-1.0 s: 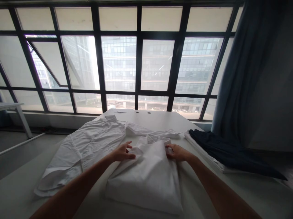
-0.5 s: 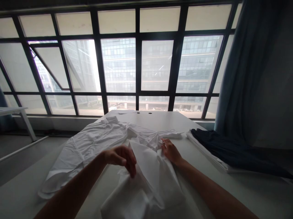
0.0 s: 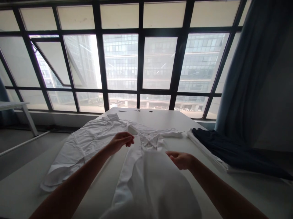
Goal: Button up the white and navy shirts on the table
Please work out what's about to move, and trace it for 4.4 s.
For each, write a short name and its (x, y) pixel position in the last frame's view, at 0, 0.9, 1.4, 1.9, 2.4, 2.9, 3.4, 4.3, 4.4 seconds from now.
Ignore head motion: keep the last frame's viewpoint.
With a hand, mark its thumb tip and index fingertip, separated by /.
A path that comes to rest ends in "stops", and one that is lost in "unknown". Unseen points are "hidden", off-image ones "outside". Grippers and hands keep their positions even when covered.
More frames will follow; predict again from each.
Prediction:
white long-sleeved shirt: (151, 176) (147, 181) (152, 175) (152, 161) (155, 167) (150, 172) (147, 175) stops
left hand: (133, 139)/(134, 141) (136, 173)/(142, 159) (120, 139)/(120, 141) (90, 121)/(91, 123) (145, 160)/(145, 150) (105, 158)/(121, 165) (142, 160)/(144, 159) (143, 154)/(144, 157) (143, 154)/(145, 157)

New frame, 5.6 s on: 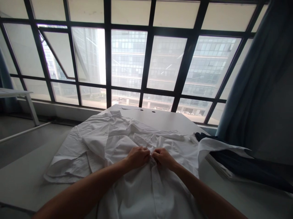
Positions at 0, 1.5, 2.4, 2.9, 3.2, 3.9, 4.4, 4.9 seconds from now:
left hand: (148, 156)/(148, 157) (150, 157)/(149, 160) (148, 156)/(148, 160) (146, 154)/(146, 156) (146, 150)/(145, 152) (146, 146)/(145, 149) (152, 154)/(146, 155) (151, 159)/(149, 162)
right hand: (153, 155)/(154, 159) (152, 158)/(153, 161) (153, 155)/(154, 158) (160, 150)/(161, 155) (148, 166)/(159, 173) (154, 174)/(161, 180) (154, 153)/(155, 160) (153, 158)/(154, 161)

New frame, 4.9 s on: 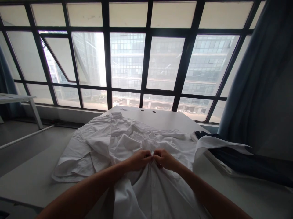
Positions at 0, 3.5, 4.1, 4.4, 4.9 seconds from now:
white long-sleeved shirt: (151, 170) (122, 124) (125, 128) (116, 136) (116, 136)
navy polo shirt: (247, 163) (247, 163) (237, 155) (249, 159) (167, 158)
left hand: (152, 158)/(150, 161) (122, 135)/(121, 131) (121, 136)/(121, 131) (119, 137)/(119, 133) (144, 140)/(143, 142)
right hand: (154, 157)/(155, 160) (169, 126)/(168, 126) (195, 138)/(200, 137) (214, 137)/(214, 140) (162, 143)/(161, 137)

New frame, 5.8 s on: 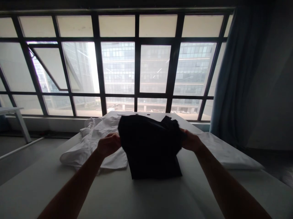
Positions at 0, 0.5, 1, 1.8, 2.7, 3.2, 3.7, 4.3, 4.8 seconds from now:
navy polo shirt: (151, 145) (159, 179) (162, 179) (159, 180) (157, 180) (156, 179) (157, 179) (158, 178) (158, 177)
left hand: (118, 132)/(125, 134) (151, 174)/(154, 162) (144, 166)/(141, 164) (135, 145)/(135, 148) (146, 156)/(145, 159) (145, 155)/(143, 156) (143, 163)/(143, 164) (145, 166)/(147, 167) (145, 167)/(146, 168)
right hand: (175, 130)/(169, 132) (156, 159)/(151, 151) (185, 136)/(183, 130) (152, 154)/(153, 155) (146, 154)/(147, 156) (146, 154)/(148, 155) (162, 162)/(163, 164) (148, 150)/(152, 153) (147, 151)/(151, 153)

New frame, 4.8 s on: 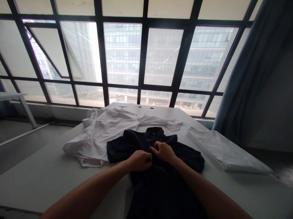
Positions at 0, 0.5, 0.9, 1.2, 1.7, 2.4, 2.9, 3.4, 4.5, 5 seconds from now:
navy polo shirt: (161, 173) (163, 173) (164, 173) (164, 171) (166, 171) (163, 167) (161, 169) (161, 170) (161, 172) (145, 161)
left hand: (149, 163)/(150, 164) (150, 162)/(150, 163) (150, 162)/(150, 163) (148, 161)/(149, 162) (148, 158)/(147, 160) (149, 147)/(147, 147) (151, 147)/(149, 149) (150, 147)/(147, 149) (134, 142)/(130, 134) (106, 118)/(105, 125)
right hand: (151, 147)/(155, 149) (150, 150)/(154, 149) (154, 147)/(154, 149) (156, 145)/(156, 148) (157, 144)/(157, 147) (153, 146)/(153, 149) (153, 147)/(153, 149) (153, 148)/(153, 150) (174, 145)/(179, 140) (179, 141)/(177, 140)

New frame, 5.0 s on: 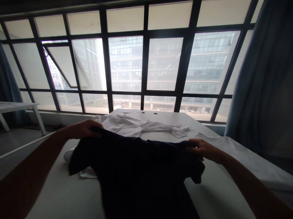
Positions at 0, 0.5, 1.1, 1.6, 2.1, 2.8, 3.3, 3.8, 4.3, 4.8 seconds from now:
navy polo shirt: (142, 173) (110, 128) (102, 147) stops
white collared shirt: (250, 161) (250, 161) (250, 161) (254, 163) (235, 143) (164, 162) (173, 183) (178, 188) (185, 191) (183, 200)
left hand: (106, 124)/(105, 132) (105, 101)/(102, 92) (110, 154)/(108, 151) (130, 150)/(123, 151) (127, 156)/(127, 148) (136, 150)/(135, 148) (141, 193)/(140, 193) outside (160, 166)/(153, 167) (147, 189)/(158, 177)
right hand: (184, 149)/(182, 148) (144, 117)/(146, 107) (173, 145)/(174, 140) (216, 157)/(220, 157) (196, 135)/(195, 131) (174, 164)/(175, 158) unknown

